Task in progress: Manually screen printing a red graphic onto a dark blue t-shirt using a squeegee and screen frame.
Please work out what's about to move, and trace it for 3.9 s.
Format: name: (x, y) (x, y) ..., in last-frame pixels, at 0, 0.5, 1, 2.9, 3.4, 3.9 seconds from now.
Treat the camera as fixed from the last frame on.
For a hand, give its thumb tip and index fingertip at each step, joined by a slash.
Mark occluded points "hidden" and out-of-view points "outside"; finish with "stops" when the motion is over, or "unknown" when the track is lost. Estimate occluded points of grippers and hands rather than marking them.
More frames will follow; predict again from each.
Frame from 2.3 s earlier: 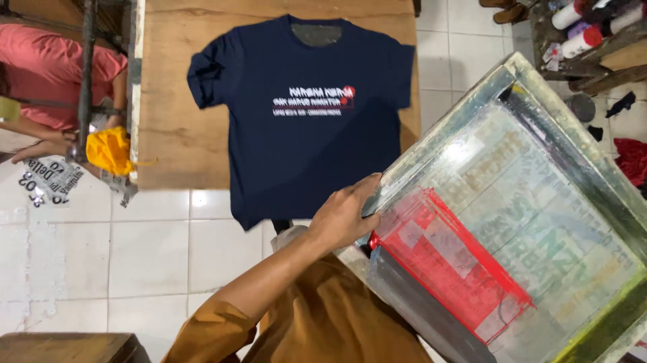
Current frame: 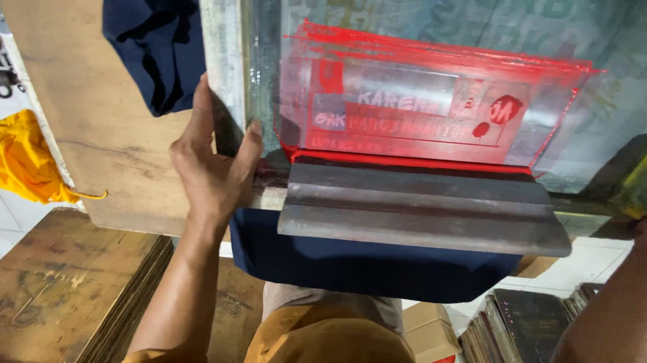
screen printing frame: (435, 71) (445, 64) (453, 62) (427, 71) (431, 73) (446, 64)
left hand: (253, 125)/(206, 76) (249, 126)/(224, 80) (247, 128)/(221, 82) (255, 123)/(208, 74) (259, 123)/(209, 79) (255, 127)/(211, 84)

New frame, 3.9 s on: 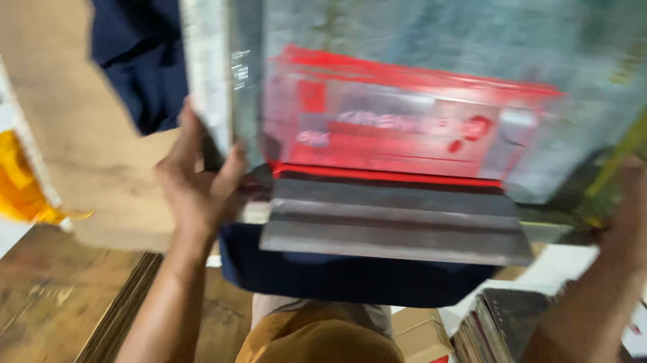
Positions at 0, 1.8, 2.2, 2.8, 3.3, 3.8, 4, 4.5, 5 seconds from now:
screen printing frame: (425, 81) (422, 73) (435, 65) (439, 66) (440, 72) (430, 65) (440, 53) (430, 68) (427, 70)
gray metal squeegee: (394, 219) (394, 219) (394, 219) (434, 192) (433, 90) (424, 114) (410, 196) (415, 166) (389, 204)
left hand: (239, 143)/(194, 100) (242, 140)/(199, 96) (237, 138)/(193, 93) (241, 131)/(195, 90) (239, 129)/(195, 85) (238, 128)/(193, 86) (248, 129)/(201, 84) (243, 128)/(198, 87) (238, 128)/(193, 83)

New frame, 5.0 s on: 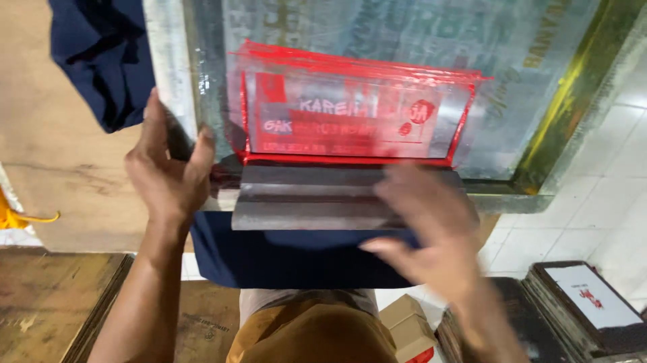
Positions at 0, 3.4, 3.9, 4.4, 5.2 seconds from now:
screen printing frame: (374, 71) outside outside (549, 345) (350, 102)
left hand: (204, 131)/(157, 89) outside/(438, 346) outside/(441, 342) outside/(415, 329) (167, 175)/(118, 136)

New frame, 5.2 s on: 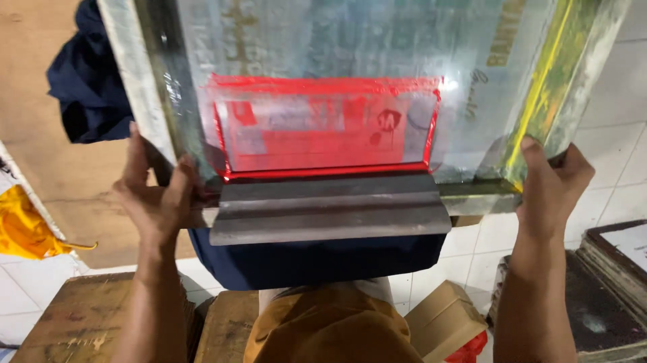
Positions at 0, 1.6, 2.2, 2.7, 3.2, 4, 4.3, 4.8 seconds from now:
screen printing frame: (349, 76) (338, 86) (339, 89) (352, 82) (361, 83) (358, 90) (347, 89) (344, 81)
right hand: (531, 139)/(548, 167) (538, 139)/(550, 154) unknown

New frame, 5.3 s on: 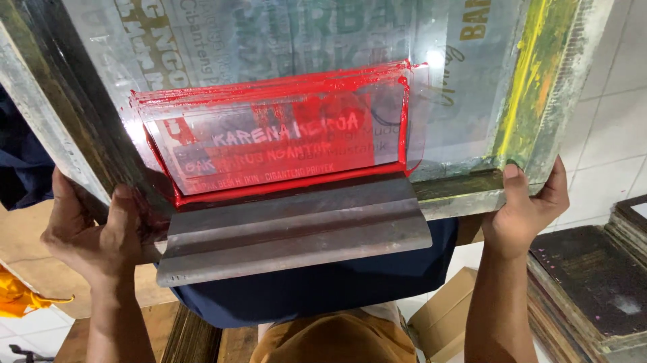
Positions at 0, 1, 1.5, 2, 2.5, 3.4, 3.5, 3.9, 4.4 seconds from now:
screen printing frame: (293, 76) (305, 83) (289, 84) (305, 81) (298, 85) (283, 75) (290, 73) (291, 62) (267, 76)
gray metal squeegee: (295, 230) (295, 230) (295, 230) (295, 230) (295, 230) (295, 230) (295, 230) (297, 188) (294, 170)
left hand: (118, 188)/(84, 159) (122, 185)/(62, 157) (123, 183)/(61, 157) (125, 186)/(61, 159) (122, 186)/(69, 156) (119, 186)/(81, 156) (115, 185)/(89, 161) (120, 174)/(61, 148) (135, 173)/(67, 148)
right hand: (510, 164)/(531, 149) (507, 188)/(529, 157) (512, 159)/(512, 131) (488, 182)/(528, 163) (499, 169)/(514, 158) (511, 167)/(563, 151) (450, 207)/(469, 193) (298, 209)/(278, 184) (291, 184)/(283, 155)

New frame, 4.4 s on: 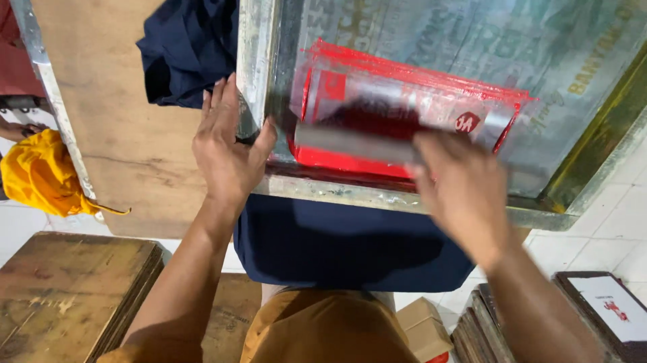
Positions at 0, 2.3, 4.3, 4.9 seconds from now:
screen printing frame: (435, 76) (430, 87) outside outside
gray metal squeegee: (417, 156) (396, 206) stops
left hand: (270, 118)/(235, 77) (263, 121)/(230, 80) outside outside
right hand: (414, 167)/(415, 141) (577, 142)/(605, 160) unknown

